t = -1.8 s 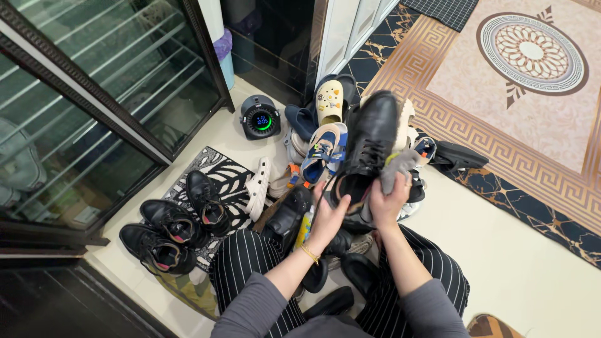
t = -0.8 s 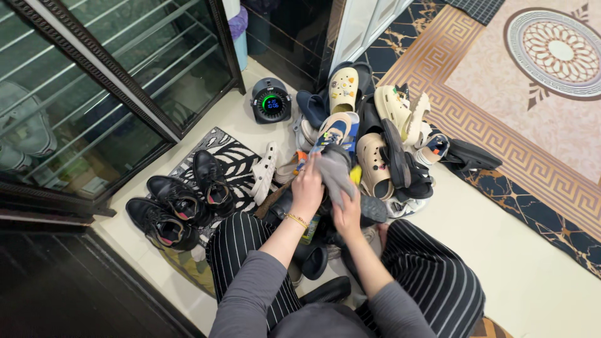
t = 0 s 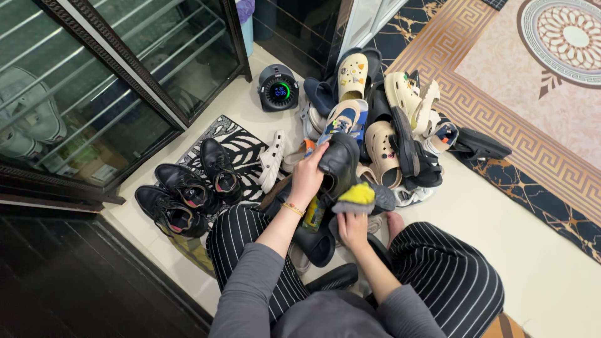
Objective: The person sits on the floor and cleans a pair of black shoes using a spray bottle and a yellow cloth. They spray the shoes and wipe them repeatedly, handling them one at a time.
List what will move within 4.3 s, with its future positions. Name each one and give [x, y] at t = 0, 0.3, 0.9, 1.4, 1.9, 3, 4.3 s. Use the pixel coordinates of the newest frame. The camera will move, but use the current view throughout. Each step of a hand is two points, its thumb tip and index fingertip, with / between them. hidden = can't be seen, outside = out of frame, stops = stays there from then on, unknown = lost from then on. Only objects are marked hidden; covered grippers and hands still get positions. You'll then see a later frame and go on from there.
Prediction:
black lace-up shoe: [338, 165] [327, 179] [349, 198] [325, 222] [338, 220] [335, 174] [316, 209]
grey and yellow cleaning cloth: [355, 198] [335, 156] [387, 201] [341, 183] [342, 193] [345, 191] [358, 200]
left hand: [319, 165]/[327, 145] [328, 168]/[324, 147] [339, 176]/[334, 165] [340, 191]/[346, 185] [318, 180]/[331, 176] [317, 163]/[322, 159] [313, 182]/[310, 183]
right hand: [338, 213]/[342, 200] [332, 182]/[335, 165] [402, 187]/[422, 189] [341, 199]/[351, 184] [335, 201]/[349, 182] [330, 195]/[332, 182] [350, 192]/[341, 187]

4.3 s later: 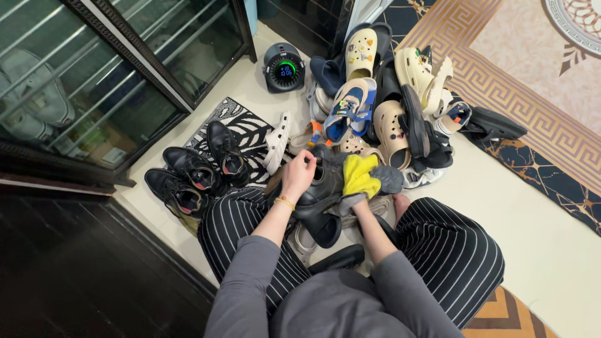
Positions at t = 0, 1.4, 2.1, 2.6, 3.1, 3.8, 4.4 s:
black lace-up shoe: [319, 188] [391, 168] [380, 135] [348, 158] [263, 123] [244, 143] [244, 143]
grey and yellow cleaning cloth: [362, 178] [479, 182] [409, 208] [391, 147] [278, 181] [491, 170] [491, 170]
spray bottle with yellow label: [314, 198] [314, 198] hidden hidden hidden [308, 171] [348, 168]
black slip-on loafer: [297, 174] [297, 174] hidden hidden hidden [300, 159] [316, 142]
left hand: [316, 161]/[312, 162] [351, 207]/[357, 179] [330, 169]/[325, 141] [328, 175]/[320, 159] [260, 150]/[258, 148] [281, 164]/[275, 170] [311, 148]/[316, 144]
right hand: [353, 171]/[345, 167] [439, 159]/[446, 140] [356, 172]/[349, 151] [401, 135]/[404, 111] [339, 175]/[332, 171] [304, 181]/[322, 155] [348, 156]/[357, 147]

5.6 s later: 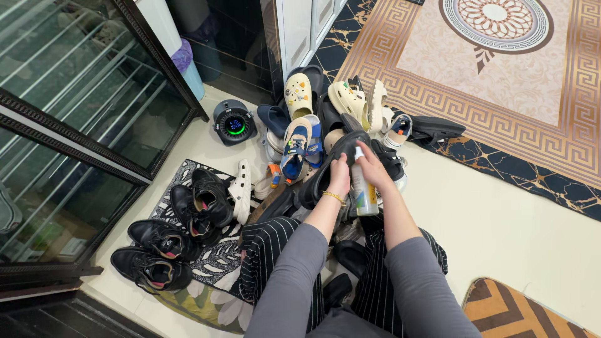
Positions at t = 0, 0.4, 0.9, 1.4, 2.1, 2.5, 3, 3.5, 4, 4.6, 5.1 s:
grey and yellow cleaning cloth: [346, 223] [346, 223] [346, 223] [346, 223] [322, 182] [353, 176] [373, 165] [362, 146] [318, 232] [333, 213] [307, 166]
spray bottle with yellow label: [362, 186] [367, 191] [373, 184] [334, 237] [315, 286] stops
black slip-on loafer: [333, 167] [337, 167] [341, 166] [315, 148] [320, 155] [348, 168] [341, 168] [339, 159] [326, 133] [322, 146] [326, 188]
left hand: [343, 152]/[347, 158] [343, 152]/[348, 158] [348, 155]/[351, 159] [308, 141]/[313, 141] [317, 151]/[320, 151] [344, 168]/[352, 169] [333, 165]/[350, 164] [326, 163]/[345, 155] [292, 148]/[313, 137] [326, 162]/[325, 186] [326, 179]/[324, 202]
right hand: [360, 158]/[357, 142] [357, 165]/[350, 152] [368, 156]/[368, 147] [320, 210]/[324, 197] [351, 172]/[355, 160] [373, 139]/[373, 129] [368, 118]/[373, 106] [368, 107]/[375, 97] [339, 195]/[339, 183] [335, 197]/[337, 186] [326, 150]/[325, 133]

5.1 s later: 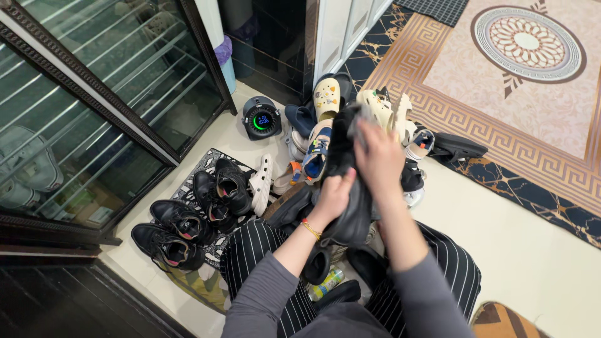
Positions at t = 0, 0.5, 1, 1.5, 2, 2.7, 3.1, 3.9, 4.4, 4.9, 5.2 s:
grey and yellow cleaning cloth: [366, 127] [364, 143] [338, 223] [376, 167] [415, 161] [337, 164] [354, 182] [367, 185] stops
spray bottle with yellow label: [327, 284] [327, 284] [327, 284] [327, 284] [327, 284] [327, 284] [327, 284] [327, 264] [313, 279] [359, 189] [392, 167]
black slip-on loafer: [349, 178] [342, 176] [319, 135] [337, 175] [379, 153] [324, 177] [312, 175] [310, 174] [311, 173] [321, 169] [360, 164]
left hand: [352, 169]/[346, 192] [340, 168]/[338, 189] [335, 166]/[333, 152] [345, 199]/[348, 184] [342, 185]/[318, 151] [324, 179]/[317, 153] [296, 182]/[290, 153] [290, 190]/[284, 151] [295, 188]/[283, 150] [308, 170]/[301, 139] [360, 128]/[363, 121]
right hand: [357, 139]/[359, 122] [350, 144]/[354, 133] [344, 205]/[346, 197] [347, 186]/[356, 163] [380, 171]/[396, 163] [316, 182]/[320, 179] [329, 200]/[333, 196] [302, 282]/[302, 276] [310, 292]/[294, 279] [372, 174]/[362, 166] [396, 145]/[403, 140]

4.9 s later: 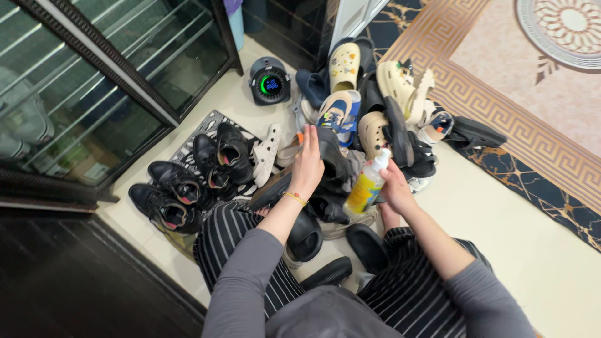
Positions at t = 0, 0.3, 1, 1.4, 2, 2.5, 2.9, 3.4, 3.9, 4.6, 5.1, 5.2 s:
spray bottle with yellow label: [367, 185] [403, 165] [398, 165] [402, 169] [402, 177] [399, 184] [398, 178] [411, 169] [415, 165] [398, 180] [365, 178] [357, 177]
black slip-on loafer: [330, 160] [370, 158] [392, 143] [393, 137] [392, 141] [394, 136] [389, 129] [398, 134] [396, 147] [384, 133] [350, 127] [350, 131]
left hand: [315, 160]/[312, 126] [376, 119]/[380, 113] [390, 131]/[392, 114] [389, 132]/[391, 119] [388, 133]/[390, 119] [392, 131]/[389, 109] [386, 115]/[381, 108] [402, 122]/[390, 118] [391, 121]/[389, 117] [384, 105]/[384, 113] [346, 101]/[348, 100] [349, 102]/[351, 99]
right hand: [383, 171]/[373, 161] [412, 142]/[421, 137] [427, 135]/[430, 127] [412, 136]/[411, 127] [410, 143]/[406, 138] [408, 151]/[404, 149] [393, 147]/[400, 139] [407, 132]/[416, 123] [418, 132]/[427, 122] [398, 144]/[400, 139] [354, 172]/[360, 159] [355, 169]/[360, 160]

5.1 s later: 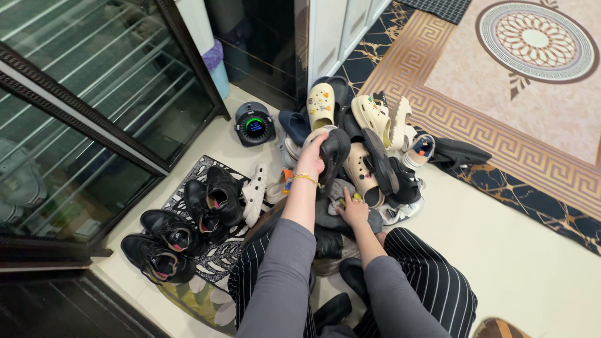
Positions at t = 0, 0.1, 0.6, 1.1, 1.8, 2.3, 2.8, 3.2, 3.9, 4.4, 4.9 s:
grey and yellow cleaning cloth: [342, 195] [342, 195] [337, 247] [334, 221] [316, 178] [334, 194] [346, 200] [317, 187] [315, 211] [341, 167] [306, 186]
spray bottle with yellow label: [349, 195] [342, 193] [310, 185] stops
black slip-on loafer: [332, 158] [332, 161] [355, 173] [337, 195] [322, 209] [313, 195] [327, 201] [317, 213] [313, 215] [320, 215] [323, 210]
left hand: [325, 133]/[327, 132] [328, 134]/[330, 131] [360, 138]/[368, 134] [324, 177]/[331, 174] [293, 192]/[303, 187] [291, 196]/[302, 193] [294, 203]/[304, 196] [293, 195]/[300, 198] [295, 199]/[296, 205] [309, 215]/[308, 205] [304, 219]/[303, 209]
right hand: [342, 200]/[347, 186] [343, 197]/[348, 187] [370, 152]/[380, 145] [333, 182]/[341, 177] [295, 193]/[299, 183] [324, 189]/[328, 182] [364, 198]/[371, 196] [316, 213]/[315, 202] [292, 237]/[298, 229] [372, 165]/[367, 164] [315, 199]/[319, 189]

